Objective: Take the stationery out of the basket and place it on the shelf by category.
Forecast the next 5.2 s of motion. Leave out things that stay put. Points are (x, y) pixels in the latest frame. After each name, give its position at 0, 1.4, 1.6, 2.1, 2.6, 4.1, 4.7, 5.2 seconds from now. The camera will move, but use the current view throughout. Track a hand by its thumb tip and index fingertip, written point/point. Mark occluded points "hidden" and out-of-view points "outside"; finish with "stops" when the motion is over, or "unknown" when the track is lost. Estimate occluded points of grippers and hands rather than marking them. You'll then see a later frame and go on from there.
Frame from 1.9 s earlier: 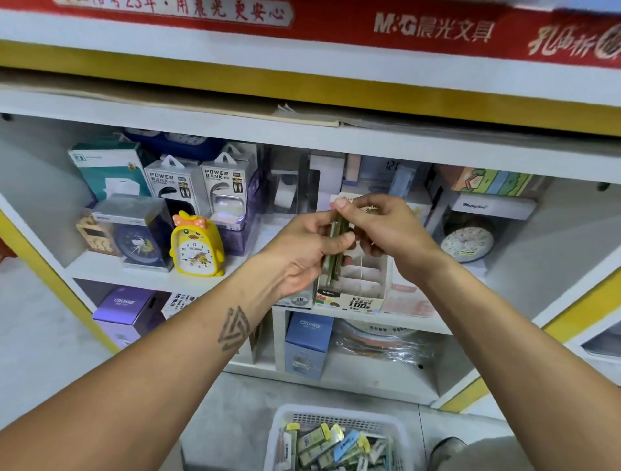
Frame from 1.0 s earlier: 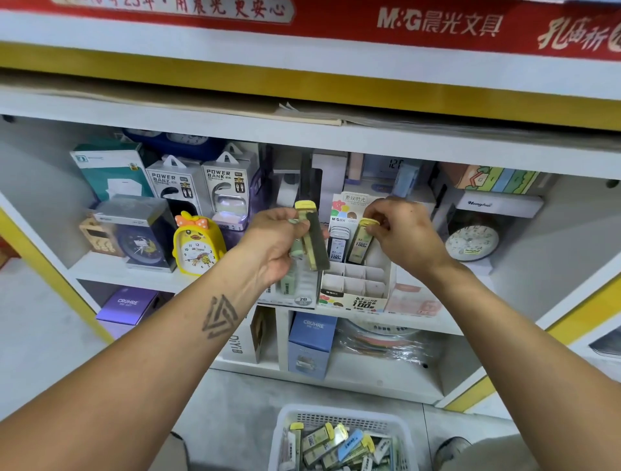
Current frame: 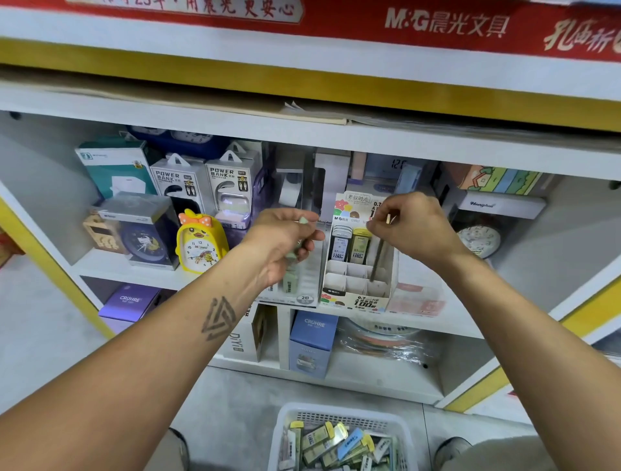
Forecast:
small green pencil lead case: (297, 240) (302, 237) (296, 249) (293, 267) stops
small white pencil lead case: hidden hidden hidden hidden hidden outside outside (345, 458)
left hand: (311, 228)/(317, 222) (253, 249)/(265, 238) (251, 267)/(279, 252) (251, 280)/(290, 264) (256, 272)/(289, 257) outside/(326, 463) outside outside/(329, 463)
right hand: (368, 224)/(378, 227) (315, 223)/(308, 221) (308, 234)/(303, 237) (301, 248)/(298, 251) (317, 240)/(298, 230) outside outside/(370, 462) (348, 465)/(349, 455)

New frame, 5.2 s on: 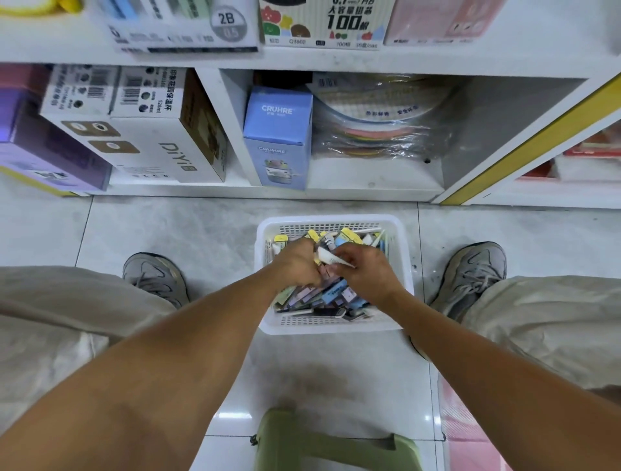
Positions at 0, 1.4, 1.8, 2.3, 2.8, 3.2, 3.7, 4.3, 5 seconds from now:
small white pencil lead case: (334, 258) outside outside outside outside outside hidden hidden hidden
bunch of assorted pencil lead cases: (297, 289) (156, 11) outside outside outside outside outside outside outside
pink-capped pencil lead case: hidden (205, 8) outside outside outside outside outside outside hidden
small green pencil lead case: hidden (110, 57) outside outside outside outside outside outside outside
left hand: (320, 284)/(317, 264) outside outside outside outside outside outside outside outside
right hand: (337, 264)/(337, 255) outside outside outside outside outside outside outside outside

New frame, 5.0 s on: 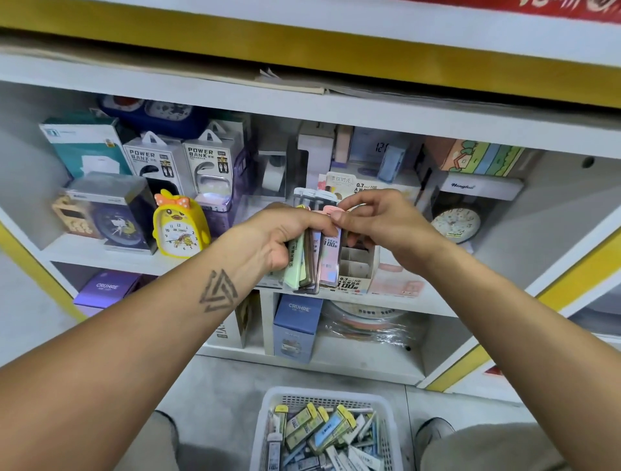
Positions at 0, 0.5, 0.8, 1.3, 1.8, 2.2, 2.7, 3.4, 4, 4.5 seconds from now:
bunch of assorted pencil lead cases: (309, 248) (316, 248) (316, 253) (308, 260) (313, 251) (331, 254) (321, 254) (310, 251) (265, 244) (265, 245)
pink-capped pencil lead case: (330, 247) (369, 217) (364, 234) (363, 234) (363, 234) (363, 234) (363, 234) (363, 234) (363, 234) hidden
slim pink pencil lead case: hidden hidden hidden (356, 194) (414, 207) (397, 216) (386, 212) hidden hidden hidden
white-capped pencil lead case: hidden (332, 232) (335, 237) (334, 244) (338, 232) (354, 237) (347, 237) (337, 230) (331, 224) (331, 218)
pink-capped pencil lead case: hidden hidden hidden (309, 271) (319, 258) (338, 260) (327, 260) (318, 256) (274, 246) (276, 250)
small green pencil lead case: (294, 264) (299, 266) (299, 270) (283, 276) (293, 267) (312, 270) (302, 269) (293, 269) (252, 257) (254, 259)
left hand: (336, 240)/(337, 231) (341, 243)/(340, 232) (344, 246)/(342, 234) (334, 261)/(340, 252) (342, 248)/(346, 236) (362, 250)/(362, 237) (347, 249)/(352, 237) (338, 245)/(342, 232) (292, 231)/(290, 225) (293, 234)/(291, 229)
right hand: (335, 218)/(339, 215) (383, 199)/(385, 192) (375, 210)/(377, 215) (359, 186)/(357, 192) (439, 163)/(437, 168) (417, 197)/(414, 200) (407, 196)/(396, 199) (336, 208)/(342, 212) (339, 212)/(346, 206) (337, 201)/(337, 194)

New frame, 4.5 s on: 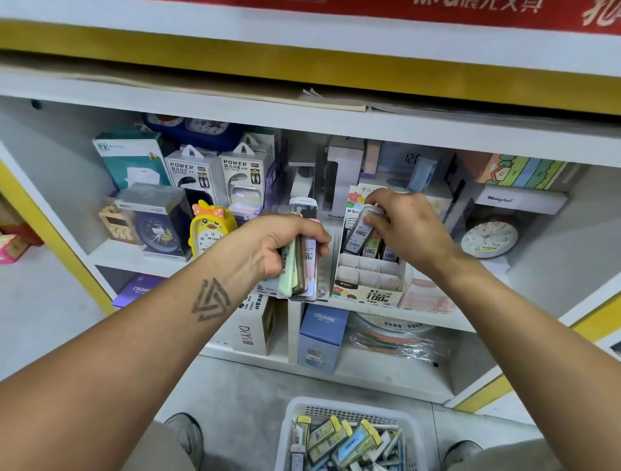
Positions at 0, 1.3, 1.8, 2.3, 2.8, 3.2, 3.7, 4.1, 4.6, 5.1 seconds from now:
bunch of assorted pencil lead cases: (299, 257) (327, 266) (334, 267) (337, 264) (344, 263) (351, 259) (325, 241) (299, 229) (248, 234) (244, 242)
pink-capped pencil lead case: (310, 262) (339, 270) (374, 259) (411, 231) (402, 237) (396, 247) stops
small green pencil lead case: (287, 271) (315, 281) (327, 279) (329, 274) (330, 279) (332, 284) (333, 267) (342, 255) (316, 239) (307, 242)
yellow-capped pencil lead case: hidden hidden hidden hidden hidden hidden hidden (311, 246) (250, 252) (244, 259)
left hand: (326, 247)/(324, 242) (356, 252)/(358, 251) (365, 241)/(369, 240) (359, 246)/(363, 248) (364, 253)/(370, 254) (376, 255)/(379, 256) (346, 227)/(349, 230) (314, 215)/(312, 218) (258, 219)/(258, 216) (256, 226)/(259, 222)
right hand: (369, 214)/(369, 206) (348, 219)/(356, 226) (364, 255)/(360, 238) (418, 219)/(418, 197) (410, 226)/(413, 212) (394, 212)/(390, 215) (329, 259)/(346, 251) (336, 258)/(332, 251) (337, 227)/(329, 225) (324, 228)/(316, 226)

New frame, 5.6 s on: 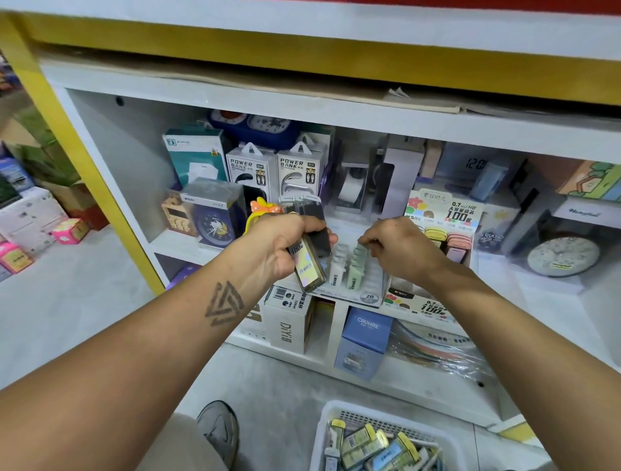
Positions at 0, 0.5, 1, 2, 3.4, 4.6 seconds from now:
bunch of assorted pencil lead cases: (310, 246) (355, 241) (374, 212) (397, 223) (386, 236) (398, 244)
yellow-capped pencil lead case: (307, 260) (357, 263) (446, 264) (445, 242) (461, 252) (461, 252)
pink-capped pencil lead case: hidden hidden hidden (422, 225) (453, 242) (442, 249)
left hand: (323, 230)/(324, 228) (378, 228)/(369, 226) (394, 216)/(401, 216) (427, 232)/(414, 221) (395, 227)/(405, 233) (410, 243)/(411, 238)
right hand: (378, 242)/(363, 248) (385, 221)/(392, 232) (433, 277)/(436, 270) (443, 216)/(445, 210) (459, 223)/(462, 217) (446, 230)/(449, 230)

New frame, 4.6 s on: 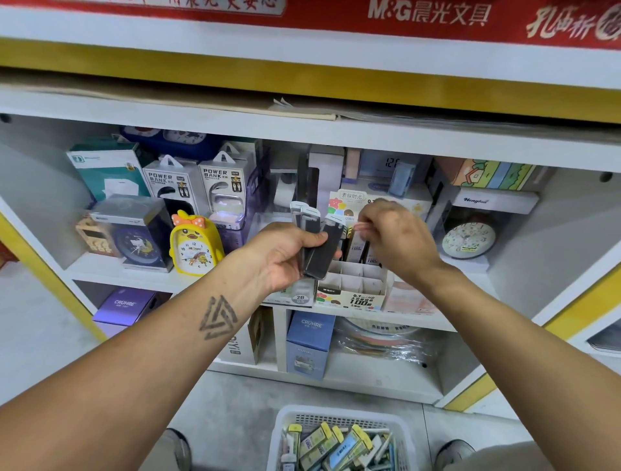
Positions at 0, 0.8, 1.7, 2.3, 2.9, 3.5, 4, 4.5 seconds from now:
bunch of assorted pencil lead cases: (318, 243) (331, 249) (280, 238) (286, 242) (312, 237) hidden hidden hidden
pink-capped pencil lead case: (357, 244) (376, 251) stops
white-capped pencil lead case: (325, 249) (338, 253) (339, 244) (332, 254) hidden hidden hidden hidden
white-capped pencil lead case: hidden hidden hidden (286, 245) (325, 252) (339, 246) (331, 257) hidden
white-capped pencil lead case: hidden hidden hidden hidden (311, 235) (291, 242) (309, 252) (342, 241)
left hand: (327, 241)/(331, 237) (341, 248)/(341, 239) (283, 229)/(293, 234) (291, 231)/(301, 237) (323, 240)/(329, 242) (293, 237)/(306, 242) (314, 250)/(320, 245) (313, 244)/(323, 246)
right hand: (362, 226)/(365, 225) (383, 237)/(379, 240) (349, 225)/(347, 224) (347, 235)/(338, 237) (341, 225)/(343, 217) (346, 224)/(342, 221) (340, 228)/(321, 210) (352, 216)/(350, 211)

